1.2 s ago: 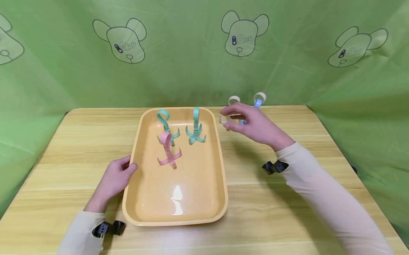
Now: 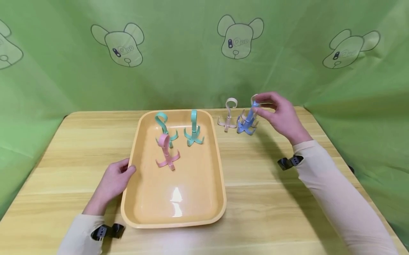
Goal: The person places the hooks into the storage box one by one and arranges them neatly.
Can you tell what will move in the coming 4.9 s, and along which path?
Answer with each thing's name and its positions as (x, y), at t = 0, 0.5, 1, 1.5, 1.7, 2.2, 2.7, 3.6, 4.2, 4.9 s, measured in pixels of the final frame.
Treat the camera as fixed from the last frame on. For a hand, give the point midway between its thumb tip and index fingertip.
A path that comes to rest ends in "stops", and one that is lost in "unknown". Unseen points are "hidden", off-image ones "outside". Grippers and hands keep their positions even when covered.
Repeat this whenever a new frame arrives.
blue plastic hook: (250, 119) (250, 119) (250, 119) (249, 119) (251, 119) (251, 117) (254, 116) (259, 114) (253, 120) (239, 123)
right hand: (263, 103) (265, 101) (263, 104) (262, 105) (264, 105) (266, 103) (268, 103) (274, 99) (266, 104) (250, 109)

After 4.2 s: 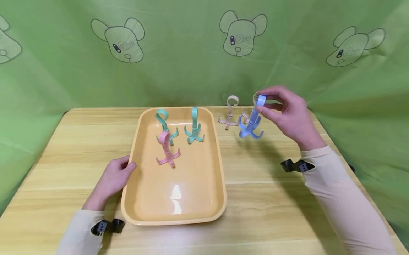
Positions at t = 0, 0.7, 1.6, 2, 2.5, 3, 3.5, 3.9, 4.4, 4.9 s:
blue plastic hook: (254, 118) (240, 122) (208, 132) (201, 139) (197, 145) (199, 148) stops
right hand: (268, 102) (251, 107) (217, 117) (210, 126) (205, 134) (206, 137) (208, 136) (209, 134) (213, 134) (223, 126)

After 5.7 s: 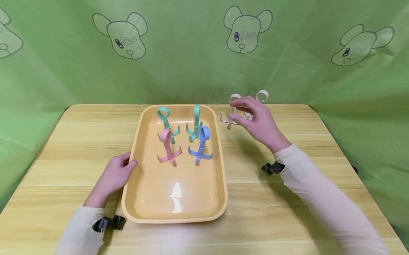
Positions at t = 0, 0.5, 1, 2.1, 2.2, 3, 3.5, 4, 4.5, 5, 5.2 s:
beige plastic hook: (231, 113) (231, 113) (231, 113) (232, 112) (232, 112) (235, 113) (237, 115) (238, 119) (238, 124) (237, 129) (236, 132)
right hand: (240, 111) (243, 102) (241, 96) (240, 100) (240, 101) (244, 102) (247, 104) (250, 107) (253, 113) (254, 117) (254, 120)

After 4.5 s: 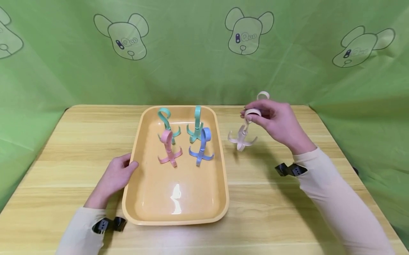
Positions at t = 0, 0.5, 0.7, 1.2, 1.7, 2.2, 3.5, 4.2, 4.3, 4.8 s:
beige plastic hook: (245, 130) (246, 135) (245, 138) (241, 146) (228, 153) (208, 161) (179, 176) (176, 178) stops
right hand: (254, 114) (255, 119) (255, 122) (250, 131) (238, 140) (215, 146) (179, 166) (177, 168) (177, 169) (185, 164)

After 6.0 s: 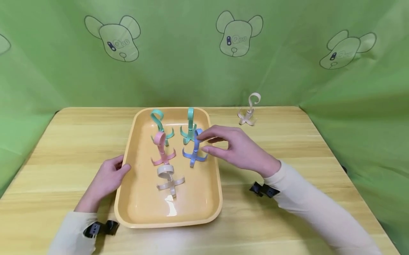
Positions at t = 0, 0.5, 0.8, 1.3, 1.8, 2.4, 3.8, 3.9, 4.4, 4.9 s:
right hand: (210, 144) (227, 137) (237, 134) (247, 125) (257, 114) (267, 95) (264, 96) (264, 96) (267, 96) (269, 98)

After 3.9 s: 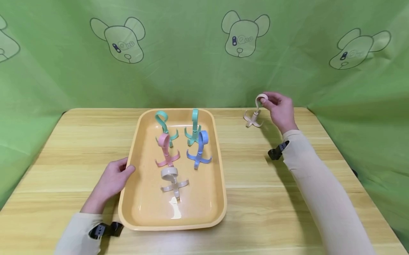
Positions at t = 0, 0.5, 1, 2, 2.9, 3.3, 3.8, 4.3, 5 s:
beige plastic hook: (257, 111) (259, 112) (261, 116) (261, 130) (248, 146) (245, 155) (227, 165) (212, 168) (204, 175)
right hand: (271, 97) (273, 98) (275, 100) (275, 112) (265, 129) (259, 137) (241, 146) (219, 150) (211, 160)

